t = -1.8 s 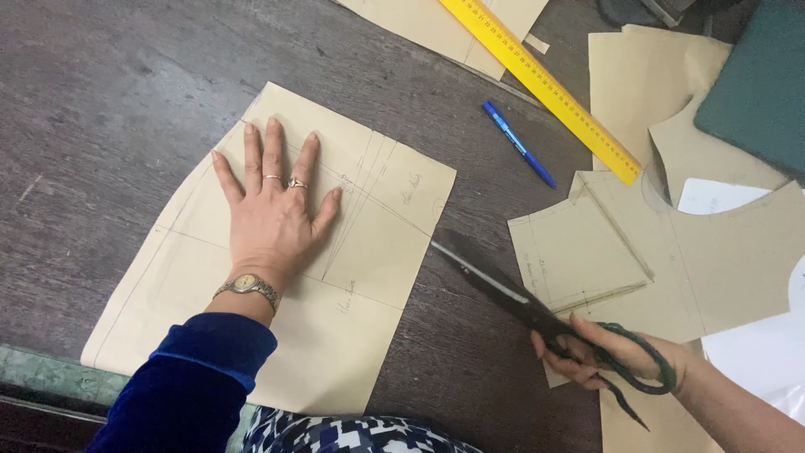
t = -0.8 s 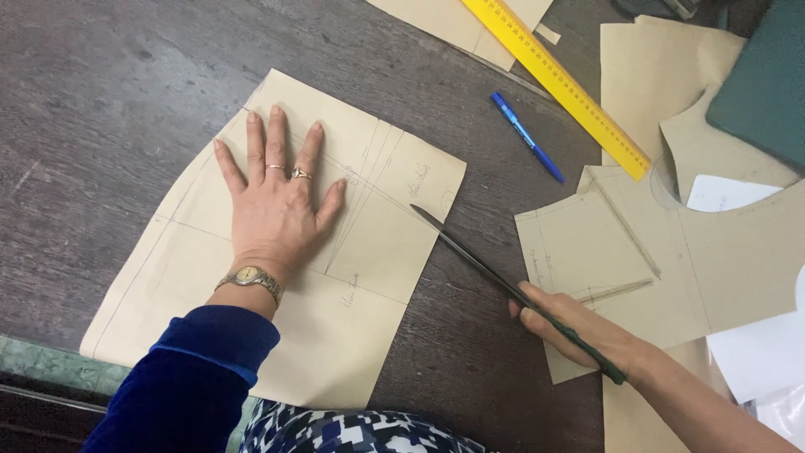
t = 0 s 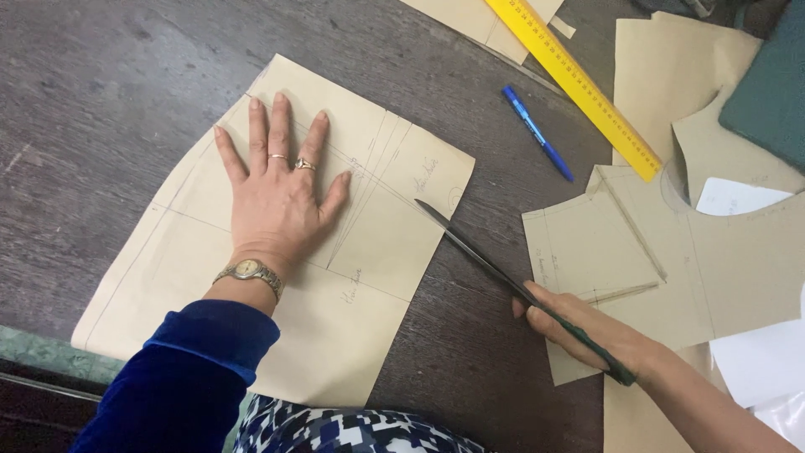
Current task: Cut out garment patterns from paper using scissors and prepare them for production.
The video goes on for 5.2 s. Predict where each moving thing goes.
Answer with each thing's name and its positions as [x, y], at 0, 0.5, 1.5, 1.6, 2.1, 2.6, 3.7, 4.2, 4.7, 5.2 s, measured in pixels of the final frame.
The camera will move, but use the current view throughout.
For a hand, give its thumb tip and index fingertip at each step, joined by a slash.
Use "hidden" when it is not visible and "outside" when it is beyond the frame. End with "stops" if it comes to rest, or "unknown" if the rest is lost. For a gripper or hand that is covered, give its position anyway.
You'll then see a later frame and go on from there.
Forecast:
large black tailor's scissors: [526, 294] [523, 295] [523, 294] [523, 294] [523, 293] [505, 277] [485, 261] [485, 264] [472, 253] [471, 252]
left hand: [349, 175]/[323, 113] [349, 176]/[322, 113] [349, 177]/[322, 116] [349, 177]/[323, 117] [348, 179]/[322, 116] [349, 181]/[323, 120] [344, 181]/[314, 120] [345, 184]/[315, 121] [341, 181]/[301, 122] [337, 182]/[303, 125]
right hand: [529, 311]/[517, 323] [523, 314]/[520, 324] [520, 310]/[533, 326] [521, 310]/[536, 325] [524, 308]/[537, 321] [504, 294]/[515, 311] [485, 279]/[488, 256] [480, 280]/[486, 293] [466, 268]/[475, 244] [461, 264]/[482, 286]

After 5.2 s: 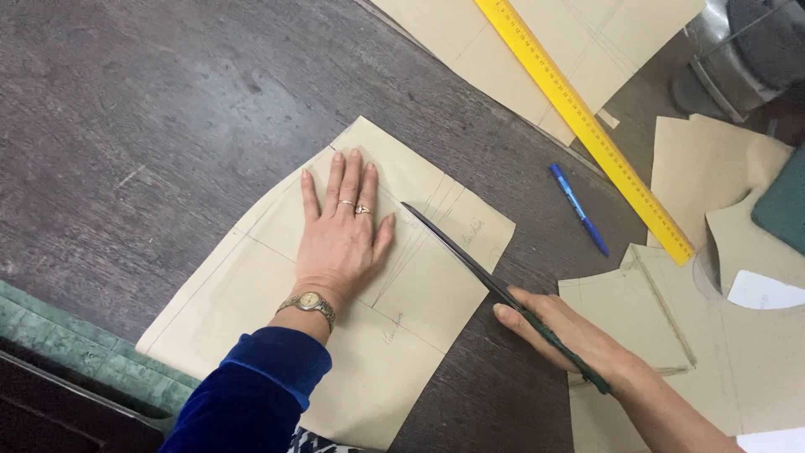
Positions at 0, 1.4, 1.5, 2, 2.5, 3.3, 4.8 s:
large black tailor's scissors: [507, 297] [499, 286] [503, 287] [482, 272] [484, 272] [467, 256] [460, 246]
left hand: [393, 216]/[372, 164] [380, 219]/[355, 171] stops
right hand: [497, 306]/[514, 331] [504, 304]/[495, 288] [505, 301]/[507, 284] [475, 280]/[462, 296] [476, 279]/[464, 294] [457, 263]/[468, 292] [448, 254]/[474, 278]

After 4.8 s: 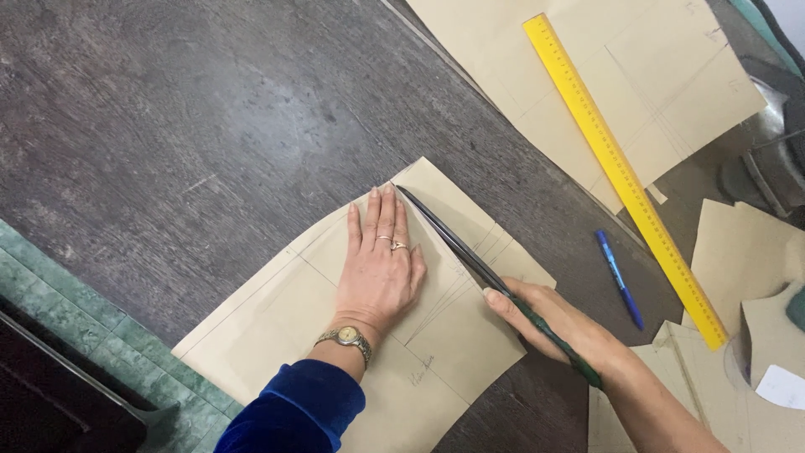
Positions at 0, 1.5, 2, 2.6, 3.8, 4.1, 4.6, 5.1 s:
large black tailor's scissors: [498, 287] [593, 341] [596, 363] [604, 371] [606, 367] [603, 369] [616, 384] [616, 397]
brown paper pattern with pencil lines: [377, 321] [377, 321] [377, 321] [391, 330] [372, 324] [379, 344] [304, 321] [190, 128]
left hand: [418, 249]/[401, 199] [424, 250]/[409, 203] [428, 255]/[417, 210] [464, 230]/[447, 163] [317, 290]/[286, 255] [307, 298]/[294, 300] [193, 252]/[186, 243] outside
right hand: [486, 293]/[507, 320] [564, 320]/[575, 323] [576, 392]/[606, 376] [588, 400]/[619, 376] [587, 395]/[616, 374] [585, 399]/[614, 379] [596, 415]/[628, 394] [598, 424]/[629, 406]

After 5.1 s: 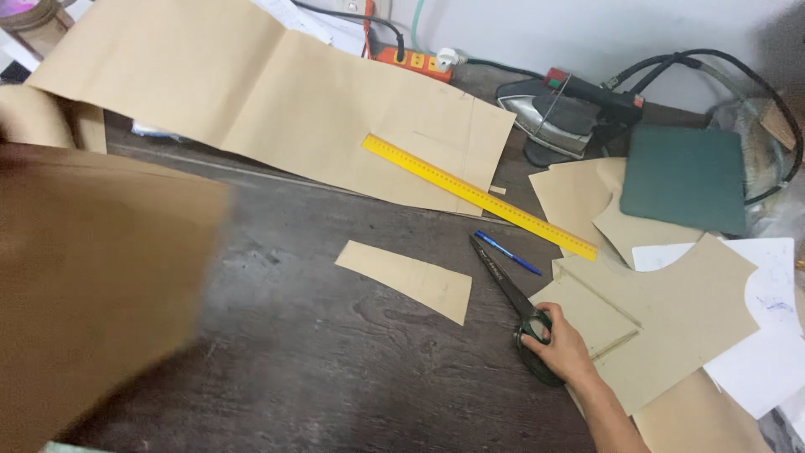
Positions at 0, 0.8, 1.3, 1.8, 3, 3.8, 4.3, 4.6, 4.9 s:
large black tailor's scissors: [525, 311] [529, 307] [532, 303] [534, 301] [532, 297] [535, 297] [516, 320] [518, 313] [520, 321]
brown paper pattern with pencil lines: [94, 277] [321, 393] stops
long brown paper pattern: [277, 103] [277, 103] [277, 103] [277, 103] [316, 87] [248, 282] [249, 299] [255, 304] [267, 273]
yellow ruler: [481, 199] [481, 199] [493, 195] [477, 215] [446, 132] stops
left hand: [112, 158]/[129, 156] [348, 217]/[350, 207] [411, 163]/[417, 156] [441, 240]/[450, 215] [282, 148]/[310, 138] [223, 403]/[269, 367] [278, 411]/[282, 383] [303, 418]/[293, 369] [381, 291]/[377, 252]
right hand: [523, 337]/[537, 312] [527, 331]/[545, 310] [527, 327]/[543, 304] [527, 323]/[544, 303] [533, 323]/[542, 300] [537, 312]/[531, 306] [510, 327]/[519, 341] [522, 316]/[511, 335] [532, 321]/[510, 341]

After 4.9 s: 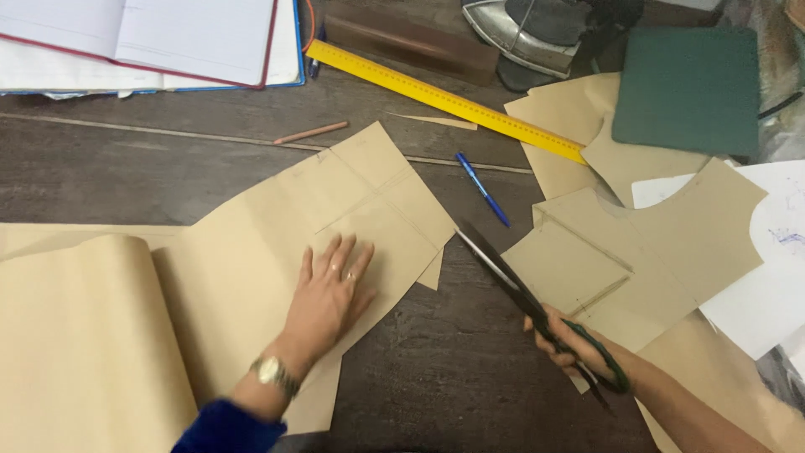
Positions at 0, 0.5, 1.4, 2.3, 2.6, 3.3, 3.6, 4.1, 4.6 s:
large black tailor's scissors: [535, 311] [526, 325] [514, 308] [502, 313] stops
long brown paper pattern: [233, 302] [273, 257] stops
left hand: [376, 294]/[367, 247] [360, 196]/[356, 166] [361, 198]/[357, 171] [375, 211]/[355, 173] stops
right hand: [550, 313]/[523, 332] [537, 317]/[513, 344] [519, 311]/[500, 325] [505, 324]/[490, 331] [502, 322]/[488, 331] [503, 324]/[493, 333] [502, 323]/[494, 334] [505, 322]/[497, 335] [504, 323]/[506, 338]

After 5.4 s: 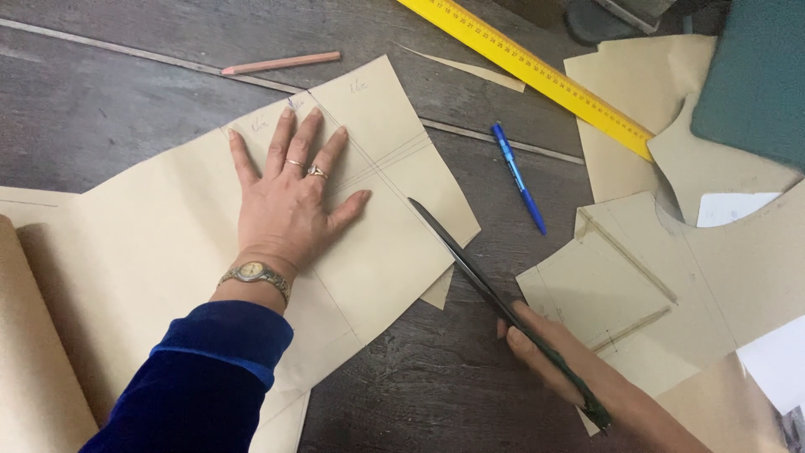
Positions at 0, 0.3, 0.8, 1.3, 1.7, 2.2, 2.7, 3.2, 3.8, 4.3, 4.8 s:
large black tailor's scissors: [507, 315] [507, 313] [492, 295] [491, 292] [477, 274] [478, 270] [461, 251] [460, 247] [444, 235] [429, 223] [432, 225]
left hand: [367, 195]/[341, 129] [366, 195]/[341, 131] [360, 190]/[341, 134] [360, 190]/[344, 136] [357, 187]/[328, 131] [358, 187]/[331, 132] [354, 187]/[322, 131] stops
right hand: [508, 332]/[497, 340] [506, 329]/[508, 346] [495, 310]/[484, 322] [482, 302]/[501, 321] [470, 283]/[479, 307] [468, 279]/[483, 300] [455, 257]/[450, 259] [452, 257]/[442, 270] [430, 243]/[420, 254] [410, 231]/[412, 251] [408, 231]/[415, 245]

